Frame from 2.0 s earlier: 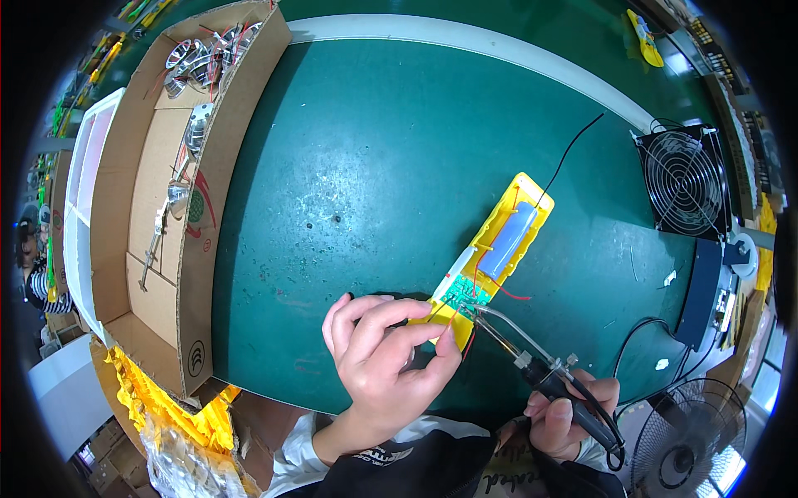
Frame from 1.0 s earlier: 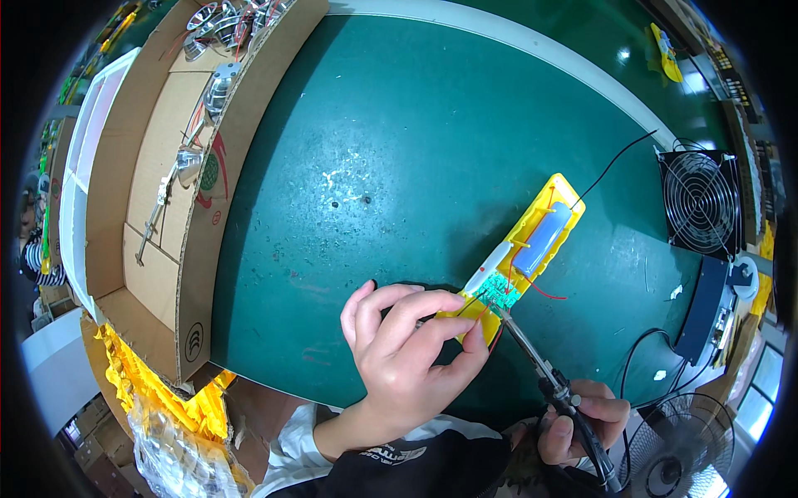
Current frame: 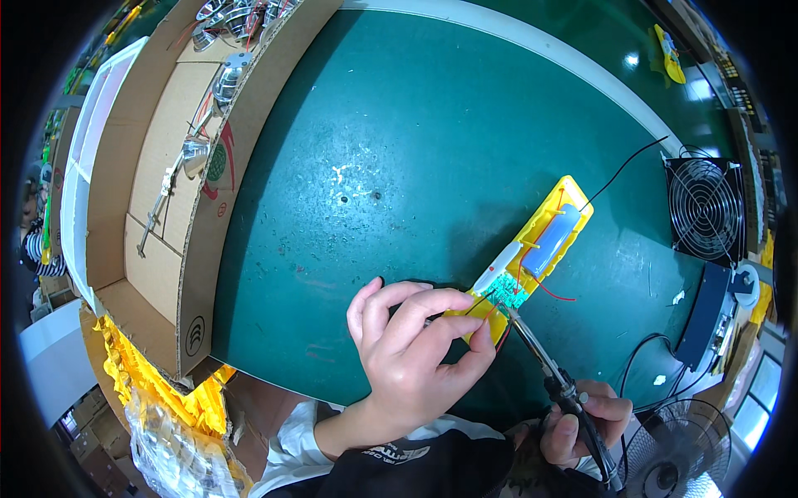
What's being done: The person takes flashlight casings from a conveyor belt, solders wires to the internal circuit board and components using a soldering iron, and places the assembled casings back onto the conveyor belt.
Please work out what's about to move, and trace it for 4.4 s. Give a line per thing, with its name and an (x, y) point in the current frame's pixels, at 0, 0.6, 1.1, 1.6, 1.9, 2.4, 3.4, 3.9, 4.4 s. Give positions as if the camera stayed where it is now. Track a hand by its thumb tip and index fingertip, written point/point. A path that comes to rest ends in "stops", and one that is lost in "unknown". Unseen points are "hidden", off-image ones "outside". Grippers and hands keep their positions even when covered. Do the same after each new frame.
soldering iron: (566, 397) (568, 396) (564, 394) (563, 392) (563, 391) (576, 396) (575, 397) (588, 394) (666, 329)
yellow flashlight casing: (534, 258) (533, 257) (533, 257) (534, 257) (534, 256) (531, 257) (520, 256) (521, 253) (529, 215)
right hand: (553, 421)/(590, 401) (563, 421)/(596, 400) (564, 415)/(595, 396) (560, 415)/(591, 396) (562, 414)/(591, 395) (585, 424)/(601, 404) (581, 421)/(596, 397) (594, 416)/(609, 394) (672, 341)/(675, 338)

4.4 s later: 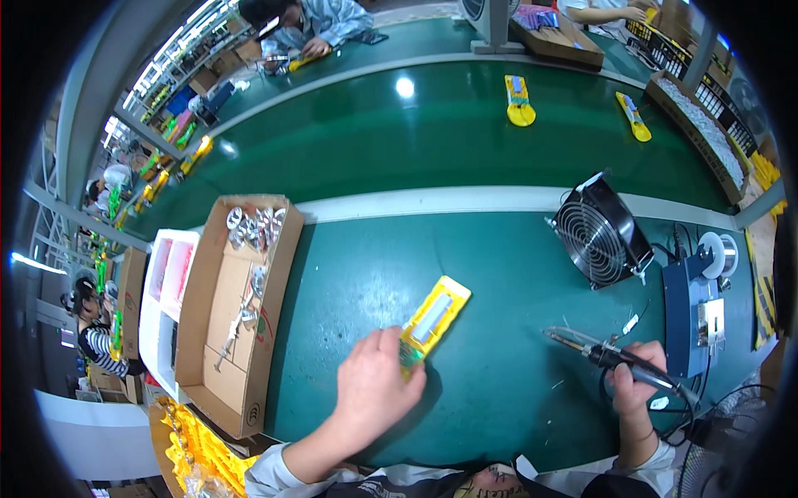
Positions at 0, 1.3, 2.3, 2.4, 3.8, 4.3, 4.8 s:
soldering iron: (608, 356) (613, 345) (627, 337) (629, 335) (602, 357) (545, 412) (474, 431)
yellow flashlight casing: (430, 321) (384, 110) stops
yellow flashlight casing: (519, 100) (513, 91) (385, 375) stops
red and black wires: hidden hidden hidden hidden (184, 261) (366, 399) (360, 400)
left hand: (415, 362)/(395, 329) (520, 115)/(494, 106) (321, 369)/(315, 347) (301, 353)/(294, 330) (182, 262)/(185, 260) (354, 403)/(352, 396) (354, 411)/(346, 412)
right hand: (616, 365)/(628, 359) (610, 349)/(618, 349) (639, 339)/(641, 339) (641, 339)/(643, 339) (613, 359)/(616, 357) (551, 418)/(565, 407) (476, 432)/(495, 424)

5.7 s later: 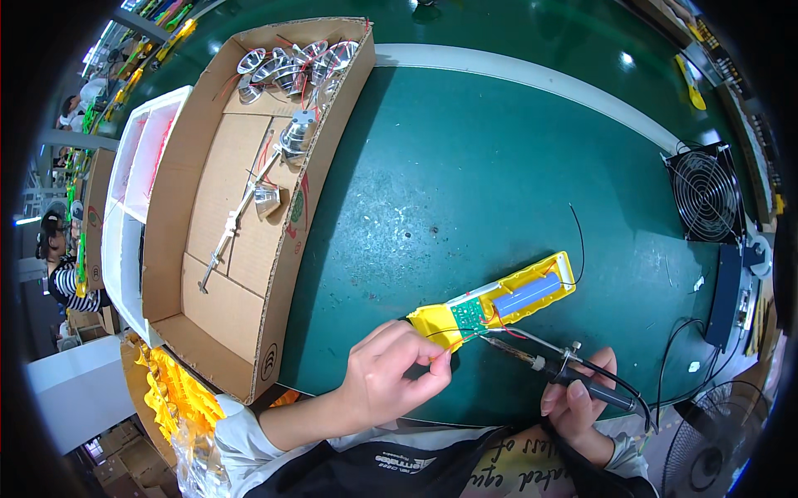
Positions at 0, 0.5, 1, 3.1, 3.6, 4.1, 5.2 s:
soldering iron: (567, 376) (564, 376) (566, 378) (564, 380) (565, 384) (564, 381) (591, 392)
red and black wires: (451, 340) (451, 340) (451, 339) (450, 339) (452, 338) (451, 339) (487, 352)
left hand: (440, 352)/(434, 353) (439, 352)/(433, 353) (440, 351)/(432, 354) (438, 351)/(433, 352) (441, 351)/(432, 353) (438, 352)/(433, 350) (422, 339)/(414, 317)
right hand: (577, 382)/(584, 368) (576, 385)/(583, 369) (579, 388)/(585, 372) (577, 390)/(585, 375) (576, 394)/(586, 376) (576, 392)/(586, 375) (600, 405)/(607, 386)

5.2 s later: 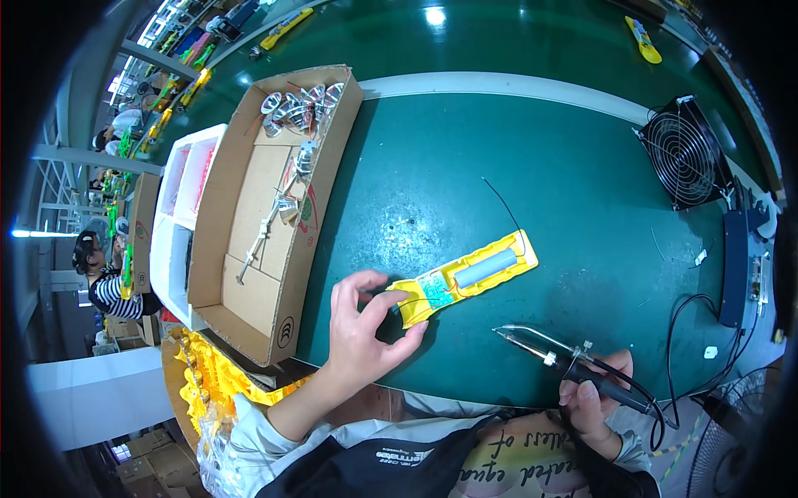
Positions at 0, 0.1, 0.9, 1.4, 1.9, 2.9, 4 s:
soldering iron: (577, 371) (584, 370) (677, 271) (664, 269) (666, 280) (583, 329) (580, 330)
yellow flashlight casing: (464, 276) (462, 277) (506, 241) stops
silver reflector cup: (288, 209) (288, 209) (288, 209) (278, 231) (267, 263) (460, 325) hidden
left hand: (412, 319)/(400, 296) (417, 322)/(406, 300) (276, 191)/(267, 211) (295, 228)/(288, 225) (261, 265)/(262, 261) (475, 302)/(469, 302) (476, 303)/(472, 300)
right hand: (585, 383)/(597, 366) (591, 381)/(602, 363) (694, 279)/(696, 267) (677, 274)/(681, 264) (674, 286)/(682, 276) (597, 336)/(607, 328) (589, 341)/(601, 332)

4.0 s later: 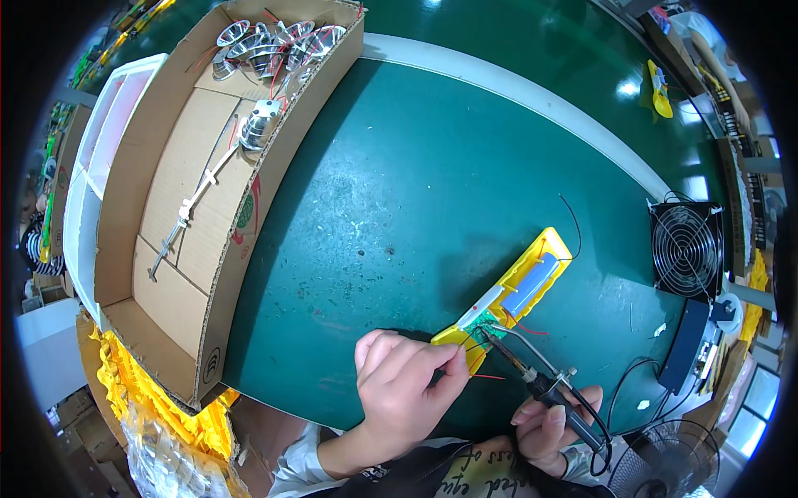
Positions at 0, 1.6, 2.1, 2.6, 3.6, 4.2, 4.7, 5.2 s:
soldering iron: (547, 391) (545, 395) (544, 394) (544, 395) (564, 405) (569, 409) stops
right hand: (558, 407)/(565, 394) (548, 417)/(566, 403) (543, 417)/(567, 401) (546, 416)/(568, 402) (578, 421)/(583, 406) (580, 421)/(584, 412) (582, 418)/(587, 408) (583, 418)/(590, 408)

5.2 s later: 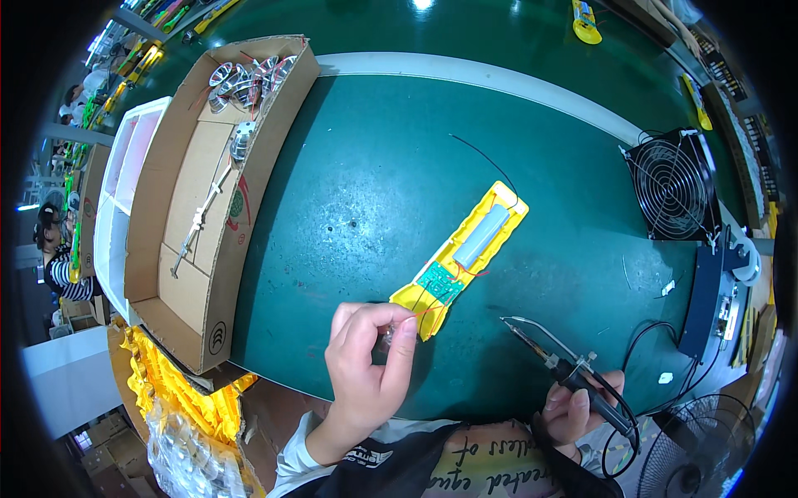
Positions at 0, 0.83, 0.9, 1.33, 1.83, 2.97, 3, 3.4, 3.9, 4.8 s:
soldering iron: (571, 376) (539, 353) (538, 352) (540, 354) (541, 353) (548, 362) (549, 362) (583, 357) (655, 315) hidden
yellow flashlight casing: (463, 258) (463, 258) (463, 258) (463, 258) (463, 258) (463, 258) (463, 258) (466, 256) (466, 122) outside
silver reflector cup: (388, 336) hidden hidden hidden hidden hidden hidden hidden (414, 223) (423, 18)
left hand: (411, 324)/(405, 320) (425, 325)/(417, 321) (426, 325)/(417, 321) (429, 328)/(418, 325) (428, 328)/(418, 326) (426, 327)/(414, 324) (426, 327)/(413, 324) (425, 325)/(410, 313) (451, 165)/(428, 133) (549, 24)/(528, 3)
right hand: (581, 387)/(592, 378) (557, 363)/(565, 353) (558, 362)/(565, 352) (561, 364)/(569, 352) (564, 361)/(571, 353) (566, 376)/(580, 358) (565, 375)/(579, 358) (598, 367)/(605, 362) (663, 325)/(667, 324) unknown

